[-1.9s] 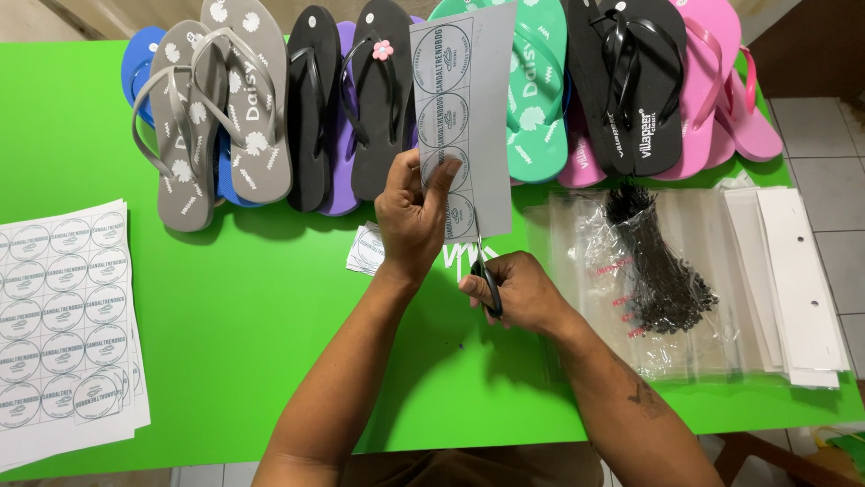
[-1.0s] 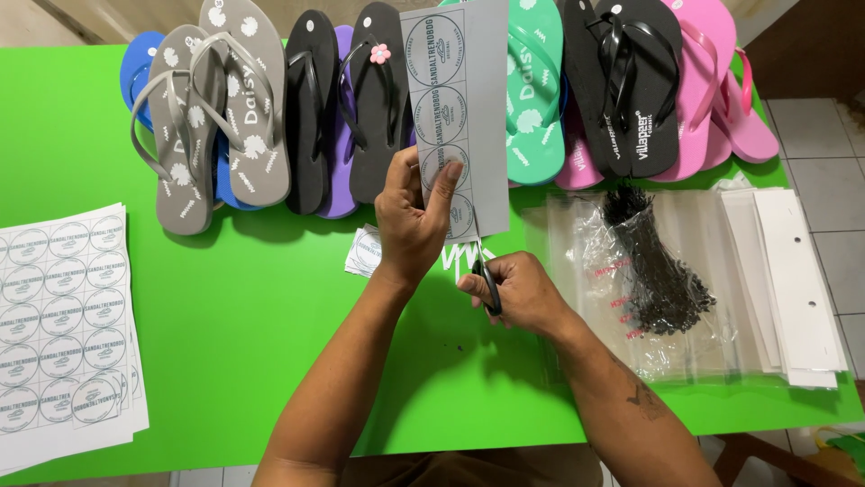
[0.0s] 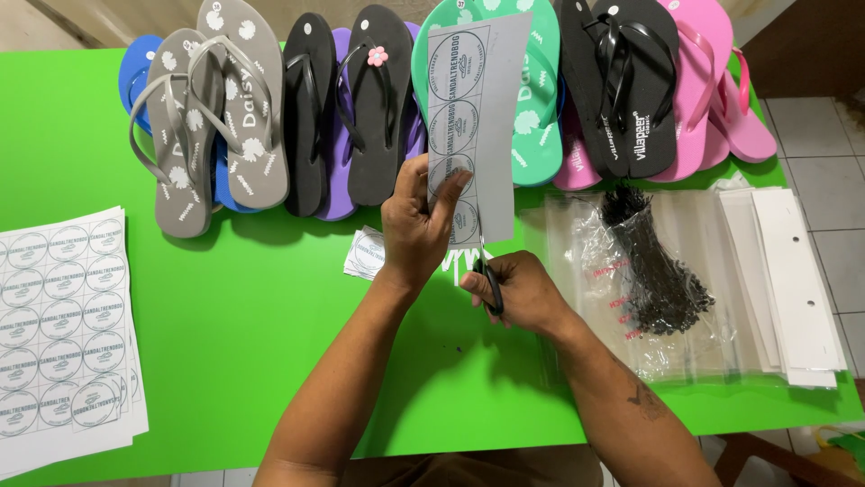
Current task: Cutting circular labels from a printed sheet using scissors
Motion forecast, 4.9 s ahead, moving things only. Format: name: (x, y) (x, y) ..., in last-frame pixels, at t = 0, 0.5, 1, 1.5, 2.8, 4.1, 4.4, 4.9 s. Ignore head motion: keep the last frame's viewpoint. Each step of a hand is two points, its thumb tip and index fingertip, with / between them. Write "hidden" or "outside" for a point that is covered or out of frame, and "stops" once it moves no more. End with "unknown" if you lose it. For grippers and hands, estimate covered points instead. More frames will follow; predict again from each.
printed paper strip of circular labels: (470, 131) (459, 131) (446, 158) (447, 161) (446, 165) (447, 166) (452, 168) (453, 173)
left hand: (465, 177)/(451, 166) (456, 179)/(441, 163) (459, 209)/(447, 155) (464, 217)/(452, 152) (459, 208)/(444, 154) (457, 208)/(444, 149) (458, 212)/(445, 153) (462, 212)/(449, 155)

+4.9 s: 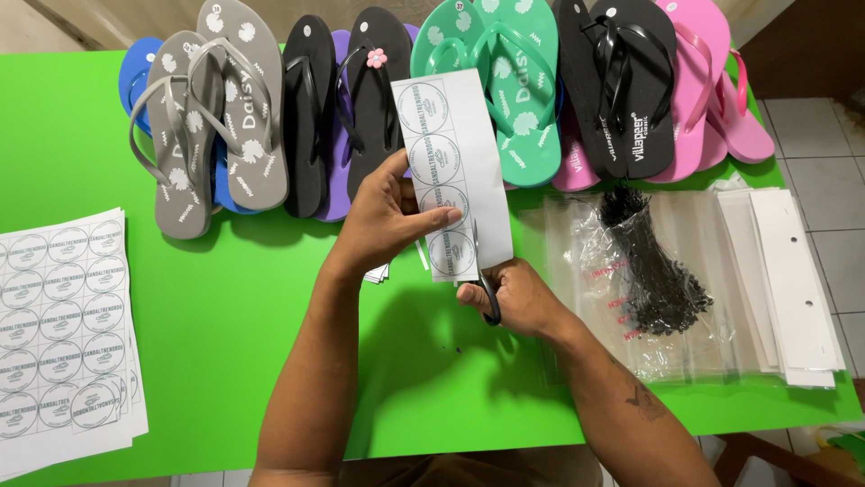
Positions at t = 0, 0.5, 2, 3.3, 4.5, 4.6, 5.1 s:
printed paper strip of circular labels: (453, 174) (468, 192) (466, 187) (466, 198) stops
left hand: (461, 214)/(448, 157) (473, 233)/(466, 166) (473, 230)/(463, 162) (473, 215)/(463, 161) (470, 217)/(456, 153) (471, 217)/(457, 153) (465, 202)/(452, 159)
right hand: (447, 285)/(478, 310) (443, 278)/(485, 295) (451, 272)/(471, 303) (447, 268)/(480, 298) (455, 277)/(481, 303) (454, 277)/(480, 303) (447, 275)/(481, 305)

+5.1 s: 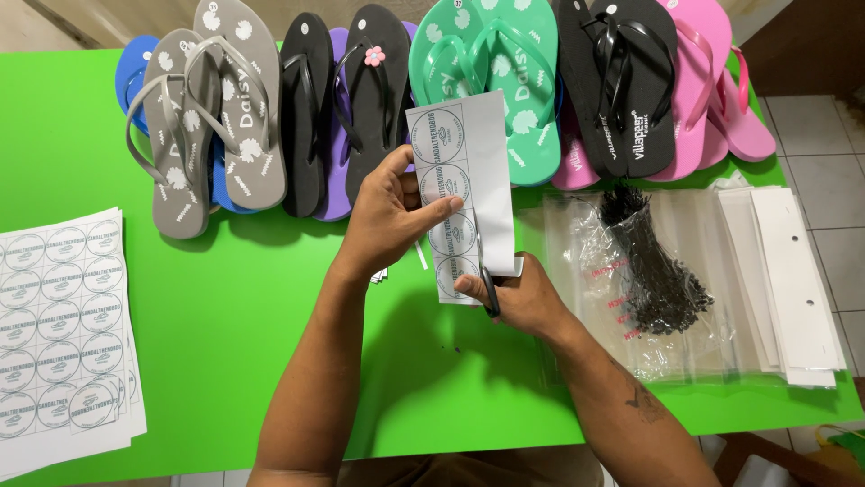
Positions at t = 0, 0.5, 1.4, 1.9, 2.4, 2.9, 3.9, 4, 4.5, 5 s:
printed paper strip of circular labels: (461, 199) (468, 213) (467, 212) (466, 211) (464, 226) (466, 229) (465, 227) (465, 226) (463, 227) (468, 242)

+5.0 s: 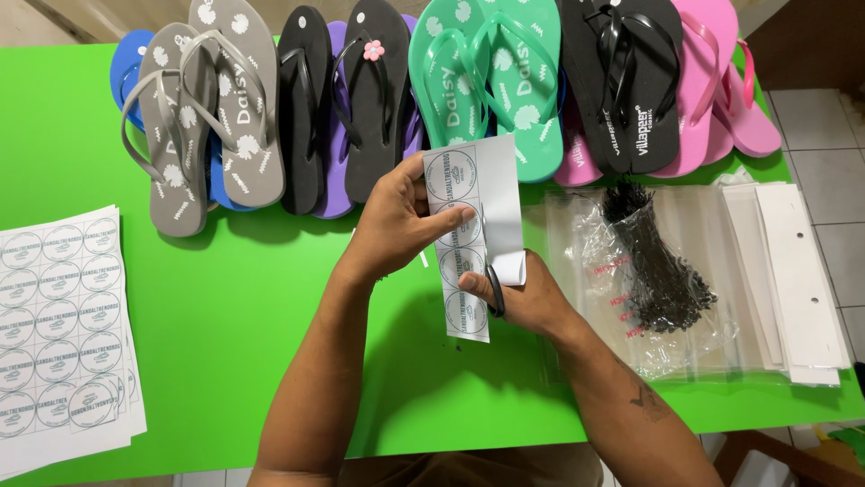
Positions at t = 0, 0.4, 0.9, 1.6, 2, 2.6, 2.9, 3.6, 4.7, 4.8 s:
printed paper strip of circular labels: (469, 239) (468, 239) (467, 239) (463, 240) (462, 244) (467, 258) stops

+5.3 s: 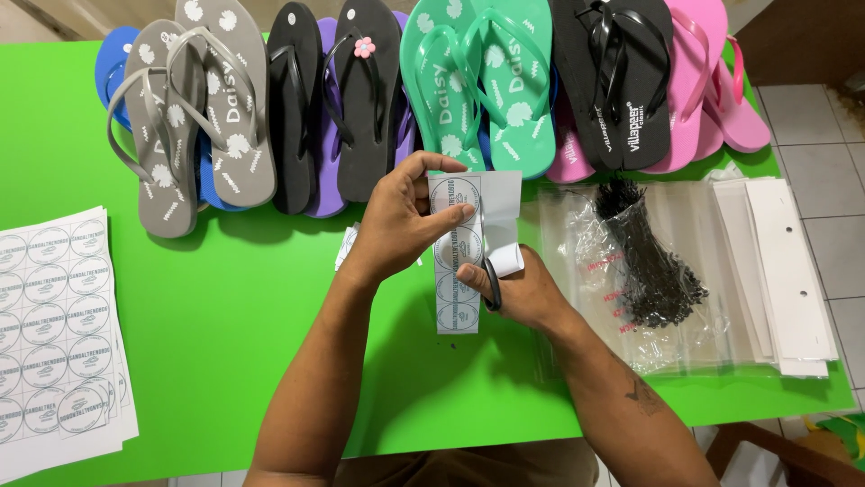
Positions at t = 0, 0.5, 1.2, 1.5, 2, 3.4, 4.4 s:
printed paper strip of circular labels: (459, 252) (460, 253) (459, 254) (458, 255) (457, 265) (456, 265) (454, 276)

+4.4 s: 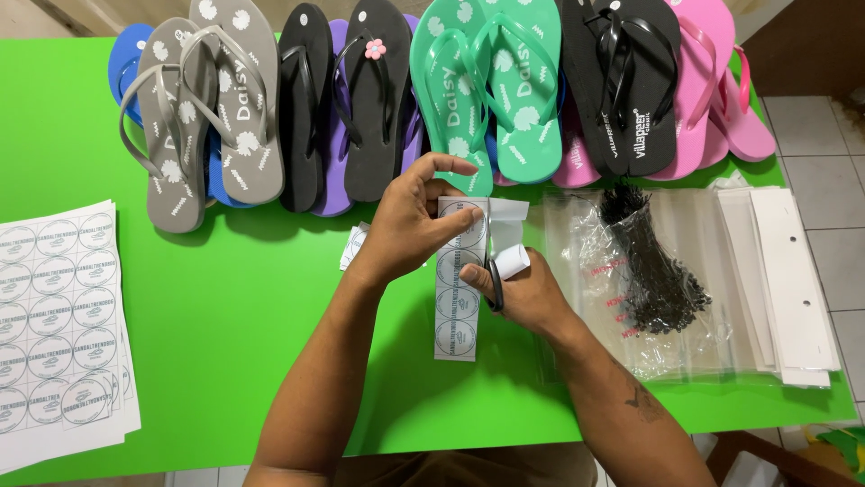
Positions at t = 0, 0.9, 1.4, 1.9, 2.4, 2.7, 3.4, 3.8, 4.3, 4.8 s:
printed paper strip of circular labels: (459, 277) (462, 283) (462, 283) (459, 270) (514, 218) (484, 203) (496, 189) (473, 206) (428, 179) (396, 166)
black-handled scissors: (491, 261) (493, 259) (493, 257) (518, 241) (604, 227) (591, 227) (591, 231) (590, 233) (565, 221) (520, 238)
left hand: (472, 215)/(473, 171) (475, 220)/(480, 177) (475, 221)/(479, 176) (472, 210)/(468, 165) (474, 256)/(476, 238) (441, 229)/(435, 185) (526, 202)/(518, 205) (543, 211)/(526, 210) (502, 186)/(495, 193) (481, 174)/(470, 173)
right hand: (457, 265)/(487, 303) (459, 262)/(492, 304) (458, 260)/(489, 301) (468, 250)/(481, 258) (545, 213)/(549, 236) (537, 216)/(538, 235) (538, 214)/(536, 239) (536, 219)/(537, 242) (515, 211)/(512, 223) (487, 245)/(481, 258)

